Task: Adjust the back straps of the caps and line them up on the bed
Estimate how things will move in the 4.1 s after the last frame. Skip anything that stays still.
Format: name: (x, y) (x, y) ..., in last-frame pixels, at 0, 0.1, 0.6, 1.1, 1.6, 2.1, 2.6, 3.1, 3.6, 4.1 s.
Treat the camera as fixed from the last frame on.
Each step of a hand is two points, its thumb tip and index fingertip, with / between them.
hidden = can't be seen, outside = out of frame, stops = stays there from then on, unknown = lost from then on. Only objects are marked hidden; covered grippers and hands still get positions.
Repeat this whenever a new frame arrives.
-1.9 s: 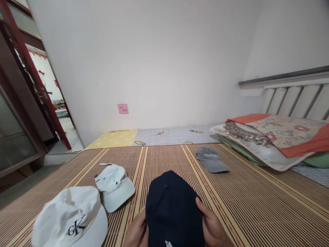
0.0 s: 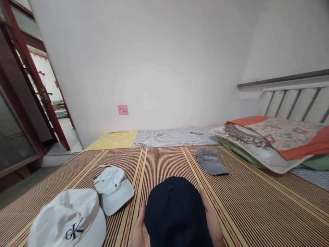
navy baseball cap: (176, 214) (176, 214) (172, 216) (183, 214) (174, 212) (172, 212) stops
left hand: (142, 200)/(160, 198) (144, 200)/(160, 199) (141, 200)/(158, 198) (151, 207)/(166, 201) (147, 205)/(166, 200) (147, 207)/(161, 202) (143, 206)/(158, 198) (143, 205)/(159, 200) (138, 203)/(152, 198) (131, 207)/(142, 192)

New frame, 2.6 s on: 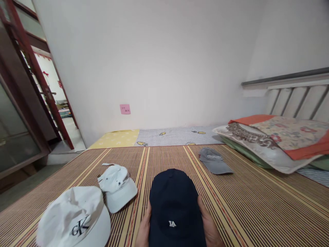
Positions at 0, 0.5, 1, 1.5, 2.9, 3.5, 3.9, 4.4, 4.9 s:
left hand: (147, 204)/(161, 196) (147, 203)/(163, 198) (142, 201)/(156, 196) (136, 205)/(146, 191) (143, 199)/(156, 193) (141, 208)/(153, 199) (142, 207)/(151, 197) (151, 206)/(160, 195) (143, 203)/(153, 193)
right hand: (193, 196)/(177, 195) (197, 191)/(180, 188) (199, 192)/(181, 189) (197, 193)/(183, 187) (198, 195)/(180, 191) (200, 194)/(184, 189) (197, 199)/(185, 191) (205, 190)/(188, 184) (203, 190)/(184, 185)

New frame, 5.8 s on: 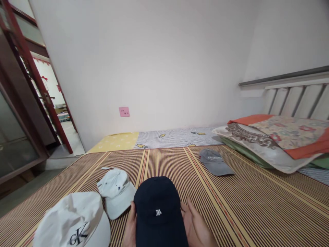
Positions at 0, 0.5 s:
navy baseball cap: (159, 213) (148, 208)
left hand: (134, 201)/(149, 193) (128, 202)/(136, 196)
right hand: (184, 195)/(170, 197) (177, 244)/(159, 222)

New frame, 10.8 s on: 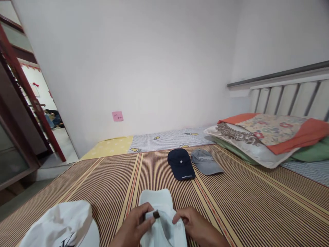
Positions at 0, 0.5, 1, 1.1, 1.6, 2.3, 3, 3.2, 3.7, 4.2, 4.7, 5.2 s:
pale blue-white cap with metal buckle: (162, 220) (162, 214) (161, 211) (161, 213) (160, 215) (156, 216) (153, 218) (155, 218) (153, 219) (157, 222) (159, 220) (158, 218)
left hand: (157, 219)/(152, 225) (144, 220)/(141, 228) (144, 210)/(146, 214) (145, 210)/(147, 214) (143, 206)/(143, 214) (139, 206)/(140, 208) (137, 208)/(137, 204) (137, 208)/(136, 206) (134, 209)/(135, 208) (139, 213)/(139, 218) (140, 215)/(138, 223) (146, 221)/(146, 228)
right hand: (179, 226)/(172, 227) (185, 224)/(176, 213) (188, 213)/(180, 204) (185, 218)/(176, 207) (186, 210)/(178, 200) outside/(165, 228) (169, 237)/(161, 230) (179, 239)/(164, 223) (162, 211)/(165, 223) (182, 232)/(175, 221) (180, 212)/(181, 219) (168, 218)/(167, 219)

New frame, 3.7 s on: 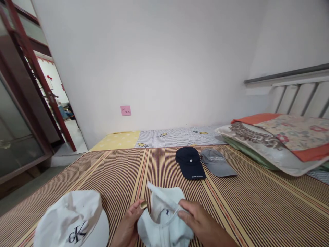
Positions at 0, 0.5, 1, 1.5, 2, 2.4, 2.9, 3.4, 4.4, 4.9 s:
pale blue-white cap with metal buckle: (165, 218) (169, 221) (171, 219) (170, 217) (171, 220) stops
left hand: (145, 205)/(145, 204) (150, 210)/(149, 214) (151, 212)/(148, 220) (159, 219)/(157, 226) (158, 222)/(158, 225) (160, 223)/(161, 226) (160, 226)/(159, 229) (161, 227)/(161, 230) (162, 223)/(164, 237) (162, 223)/(164, 235)
right hand: (175, 211)/(178, 223) (196, 235)/(187, 222) (194, 214)/(195, 221) (180, 218)/(178, 219) (188, 230)/(176, 204) (181, 245)/(169, 219) (185, 230)/(181, 228) (176, 225)/(174, 226) (182, 233)/(180, 236) (176, 233)/(171, 230)

